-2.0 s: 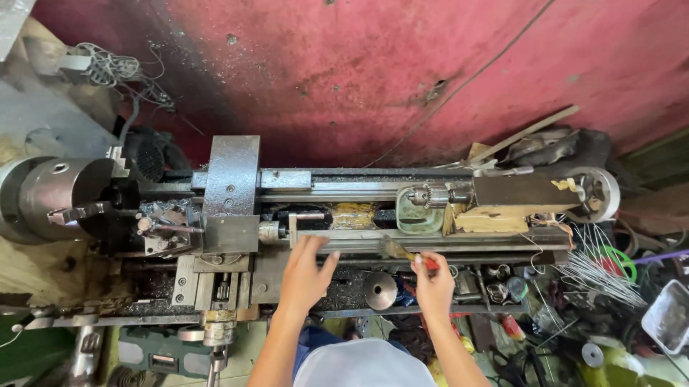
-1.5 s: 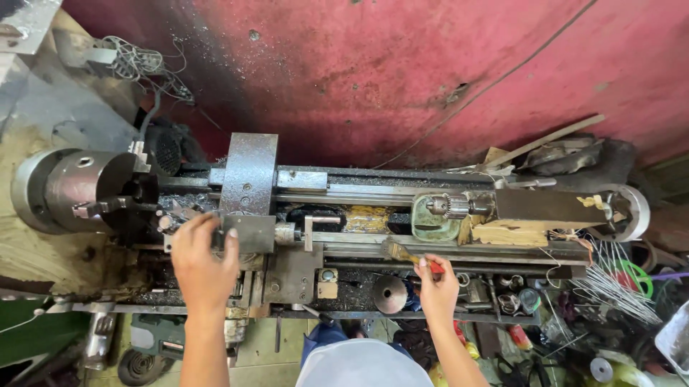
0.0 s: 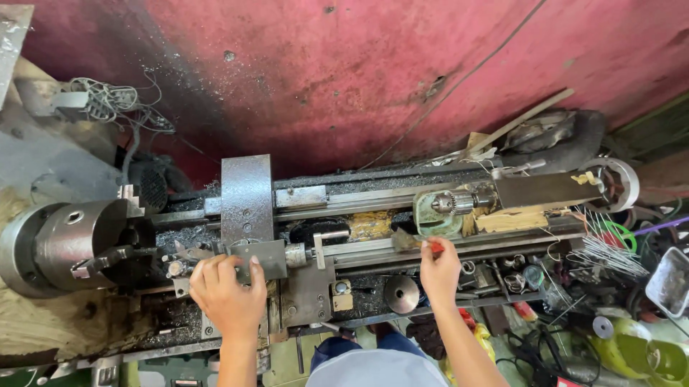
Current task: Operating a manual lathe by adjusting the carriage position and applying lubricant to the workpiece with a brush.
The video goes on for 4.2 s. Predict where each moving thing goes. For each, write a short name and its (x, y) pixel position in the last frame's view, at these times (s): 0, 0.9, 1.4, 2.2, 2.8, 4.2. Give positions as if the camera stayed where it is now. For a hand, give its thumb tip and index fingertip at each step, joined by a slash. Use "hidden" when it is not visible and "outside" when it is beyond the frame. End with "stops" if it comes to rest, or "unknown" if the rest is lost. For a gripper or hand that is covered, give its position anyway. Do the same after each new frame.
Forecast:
red-handled paintbrush: (417, 243) (400, 249) (414, 248) (407, 251) (373, 207) (375, 195)
right hand: (425, 244)/(427, 240) (399, 261)/(402, 256) (418, 252)/(421, 246) (416, 252)/(419, 247) (381, 204)/(381, 202) (375, 201)/(374, 192)

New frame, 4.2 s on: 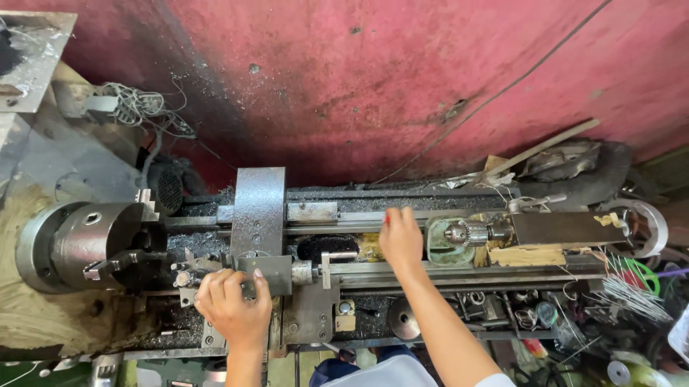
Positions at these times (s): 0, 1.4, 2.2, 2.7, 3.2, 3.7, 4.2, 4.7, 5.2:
red-handled paintbrush: (386, 218) (375, 213) (407, 215) (370, 218) (394, 223) (375, 240) (385, 242) (388, 251) (384, 247)
right hand: (386, 224)/(386, 215) (383, 210)/(383, 209) (404, 215)/(408, 210) (375, 218)/(374, 214) (395, 229)/(393, 222) (379, 241)/(381, 235) (389, 250)/(394, 239) (385, 259)/(388, 245) (378, 261)/(381, 247)

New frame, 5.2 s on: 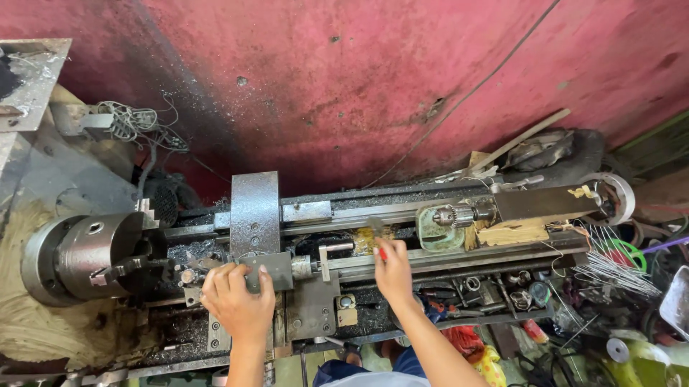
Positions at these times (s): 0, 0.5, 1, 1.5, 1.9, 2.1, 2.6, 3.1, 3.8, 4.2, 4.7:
red-handled paintbrush: (379, 239) (407, 257) (400, 266) (410, 269) (412, 268) (406, 267) (414, 266) (364, 262) (358, 255) (371, 263) (426, 263)
right hand: (374, 252)/(376, 239) (413, 260)/(413, 256) (407, 269)/(409, 264) (418, 271)/(418, 267) (419, 269)/(419, 265) (414, 270)/(414, 265) (409, 276)/(412, 268) (371, 261)/(371, 258) (364, 253)/(363, 251) (379, 265)/(379, 259) (428, 270)/(432, 263)

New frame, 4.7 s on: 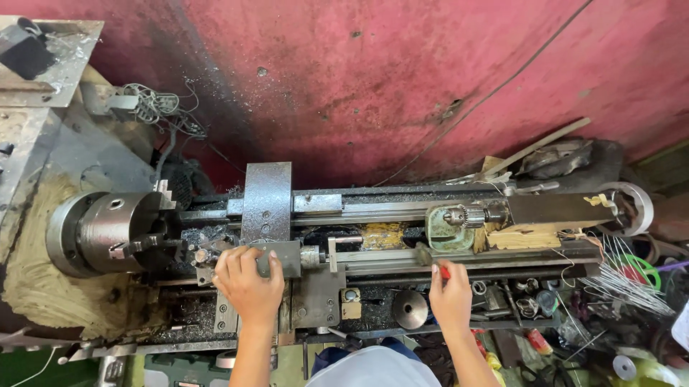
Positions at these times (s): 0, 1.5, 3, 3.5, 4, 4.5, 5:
red-handled paintbrush: (433, 262) (391, 288) (418, 292) (467, 290) (484, 263) (476, 262) (469, 287)
right hand: (434, 269)/(439, 263) (398, 295)/(399, 289) (422, 301)/(423, 290) (474, 298)/(479, 292) (477, 273)/(486, 264) (471, 274)/(477, 261) (474, 294)/(479, 288)

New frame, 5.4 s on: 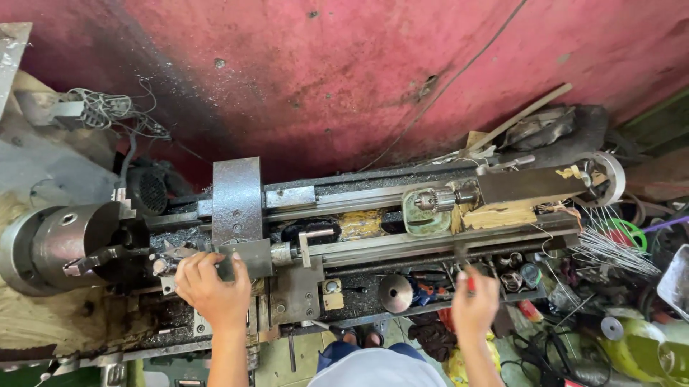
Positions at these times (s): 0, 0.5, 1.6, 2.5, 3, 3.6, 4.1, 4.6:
red-handled paintbrush: (466, 267) (380, 271) (359, 270) (366, 272) (413, 267) (374, 244) (406, 249) (374, 257)
right hand: (463, 275)/(467, 269) (388, 280)/(387, 270) (366, 275)/(367, 266) (372, 276)/(370, 269) (415, 273)/(416, 266) (378, 245)/(379, 239) (413, 253)/(417, 247) (376, 260)/(376, 254)

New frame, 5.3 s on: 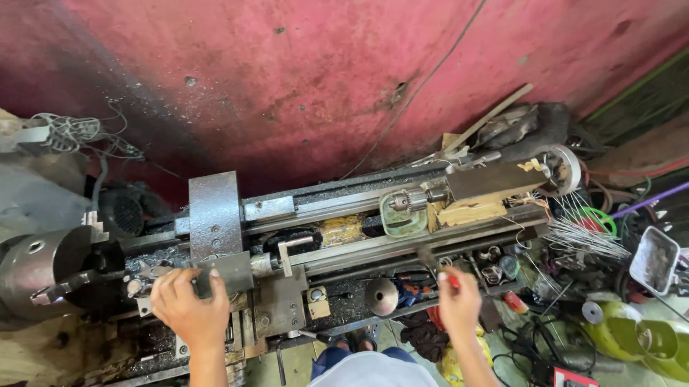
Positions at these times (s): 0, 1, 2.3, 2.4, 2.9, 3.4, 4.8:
red-handled paintbrush: (439, 269) (422, 242) (341, 244) (375, 236) (367, 228) (369, 240) (391, 223)
green square plastic container: (404, 213) (404, 213) (308, 233) stops
right hand: (442, 277)/(444, 270) (424, 251)/(426, 241) (349, 252)/(345, 242) (379, 245)/(378, 238) (371, 236)/(372, 225) (371, 248)/(372, 237) (389, 232)/(392, 222)

